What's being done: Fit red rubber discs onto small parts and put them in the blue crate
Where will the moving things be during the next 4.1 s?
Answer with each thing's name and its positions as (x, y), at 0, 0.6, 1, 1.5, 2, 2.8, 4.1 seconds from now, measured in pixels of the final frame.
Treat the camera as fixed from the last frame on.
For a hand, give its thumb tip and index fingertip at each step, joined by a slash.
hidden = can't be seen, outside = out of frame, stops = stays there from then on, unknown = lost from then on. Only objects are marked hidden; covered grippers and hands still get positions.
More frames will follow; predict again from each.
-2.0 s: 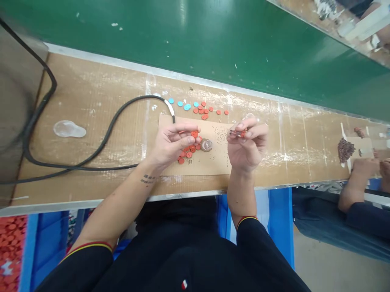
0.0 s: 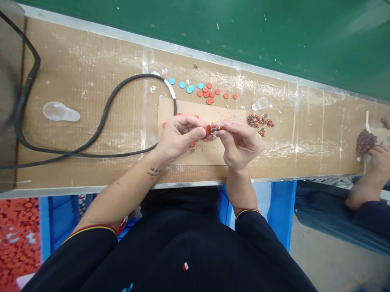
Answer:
left hand: (211, 130)/(203, 131) (210, 128)/(202, 130) (209, 132)/(203, 130) (211, 133)/(207, 132) (209, 134)/(207, 132) (212, 135)/(209, 133) (214, 141)/(212, 134)
right hand: (218, 133)/(222, 127) (214, 133)/(218, 129) (213, 133)/(217, 131) (214, 134)/(217, 133) (215, 136)/(217, 137) (214, 137)/(218, 135) (218, 136)/(221, 134)

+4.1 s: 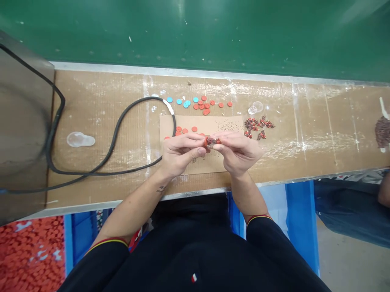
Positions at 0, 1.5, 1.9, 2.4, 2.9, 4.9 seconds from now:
small red-brown part: (213, 141) (211, 142) (209, 142) (209, 143) (211, 144) (276, 172)
right hand: (212, 146)/(214, 143) (208, 151)/(217, 145) (208, 148)/(213, 147) (209, 147)/(209, 146) (207, 151)/(214, 146) (273, 174)/(274, 169)

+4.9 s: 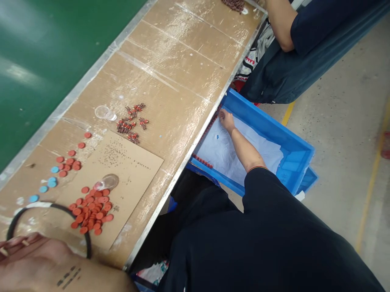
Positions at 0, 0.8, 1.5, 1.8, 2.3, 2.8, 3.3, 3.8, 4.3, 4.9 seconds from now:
red rubber disc: hidden hidden hidden hidden (37, 218) (38, 218) (41, 218) (11, 236) (21, 227) (20, 227)
small red-brown part: hidden hidden (151, 119) (154, 113) (127, 105) (84, 177) (82, 183) (100, 182) (97, 189) (103, 187)
right hand: (219, 117)/(216, 112) (236, 110)/(237, 104) (152, 119)/(151, 119) (156, 116)/(154, 111) (127, 106)/(129, 106) (90, 175)/(80, 181) (90, 180)/(83, 189) (101, 183)/(99, 187) (98, 186)/(97, 192) (101, 187)/(107, 187)

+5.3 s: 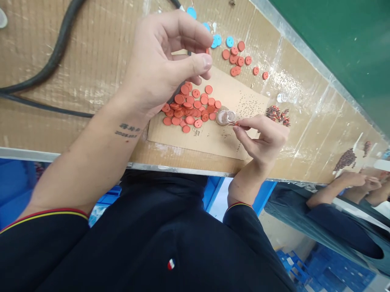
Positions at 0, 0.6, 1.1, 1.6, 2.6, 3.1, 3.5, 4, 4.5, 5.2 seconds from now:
red rubber disc: (208, 53) (209, 53) (209, 53) (208, 53) (209, 54) (211, 56) (242, 106) (247, 120) (247, 122) (216, 41)
small red-brown part: (234, 124) (234, 124) (234, 124) (234, 123) (235, 121) (242, 121) (265, 126) (265, 126) (269, 126) (239, 126)
left hand: (208, 68)/(212, 49) (207, 68)/(212, 50) (207, 69)/(212, 49) (207, 71)/(212, 52) (217, 71)/(213, 53) (226, 74)/(218, 53) (254, 116)/(242, 101) (252, 130)/(247, 114) (252, 127)/(249, 113) (226, 47)/(213, 29)
right hand: (236, 123)/(233, 129) (236, 123)/(232, 128) (235, 124)/(233, 128) (235, 123)/(233, 128) (236, 124)/(230, 124) (242, 123)/(241, 125) (262, 130)/(275, 124) (259, 130)/(272, 132) (261, 131)/(281, 129) (236, 126)/(232, 126)

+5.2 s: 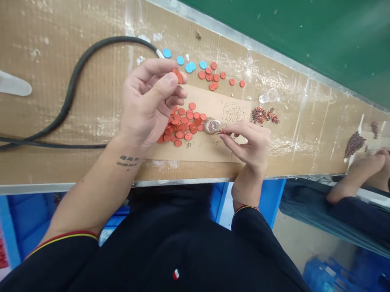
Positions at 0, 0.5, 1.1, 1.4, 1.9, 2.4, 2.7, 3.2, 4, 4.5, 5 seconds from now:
red rubber disc: (177, 77) (176, 78) (180, 80) (199, 101) (215, 123) (188, 88) (188, 89) (189, 89) (189, 91) (216, 122) (216, 125)
small red-brown part: (224, 132) (221, 130) (231, 129) (247, 129) (253, 132) (222, 131) (220, 130) (220, 130) (223, 128) (246, 130) (248, 132)
left hand: (184, 81)/(175, 68) (187, 77)/(177, 68) (188, 79)/(180, 72) (206, 104)/(199, 95) (226, 133)/(215, 119) (198, 89)/(189, 78) (202, 93)/(191, 83) (196, 90)/(191, 84) (204, 95)/(192, 85) (227, 130)/(215, 118) (225, 132)/(217, 121)
right hand: (221, 133)/(217, 134) (219, 131)/(216, 133) (232, 129)/(230, 131) (248, 132)/(252, 132) (251, 134)/(257, 136) (220, 132)/(215, 132) (221, 132)/(216, 131) (220, 131)/(214, 131) (225, 130)/(221, 130) (245, 134)/(252, 133) (246, 134)/(249, 139)

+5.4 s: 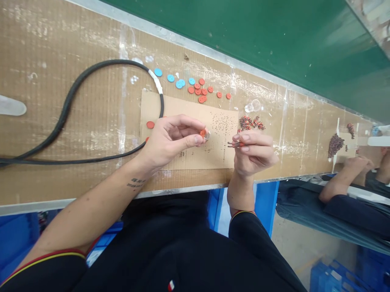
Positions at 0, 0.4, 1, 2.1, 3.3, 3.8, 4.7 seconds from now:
red rubber disc: (203, 134) (202, 134) (203, 133) (174, 106) (173, 106) (206, 136) (186, 114)
small red-brown part: (236, 144) (239, 147) (242, 151) (213, 139) (210, 139) (229, 148) (237, 136)
left hand: (211, 141)/(204, 130) (212, 142)/(204, 130) (212, 141)/(204, 130) (190, 110)/(176, 98) (190, 111)/(175, 97) (216, 143)/(206, 132) (188, 120)/(183, 106)
right hand: (235, 144)/(236, 151) (238, 148)/(240, 154) (239, 151)/(241, 158) (215, 137)/(210, 140) (213, 138)/(208, 141) (230, 148)/(230, 151) (240, 136)/(235, 137)

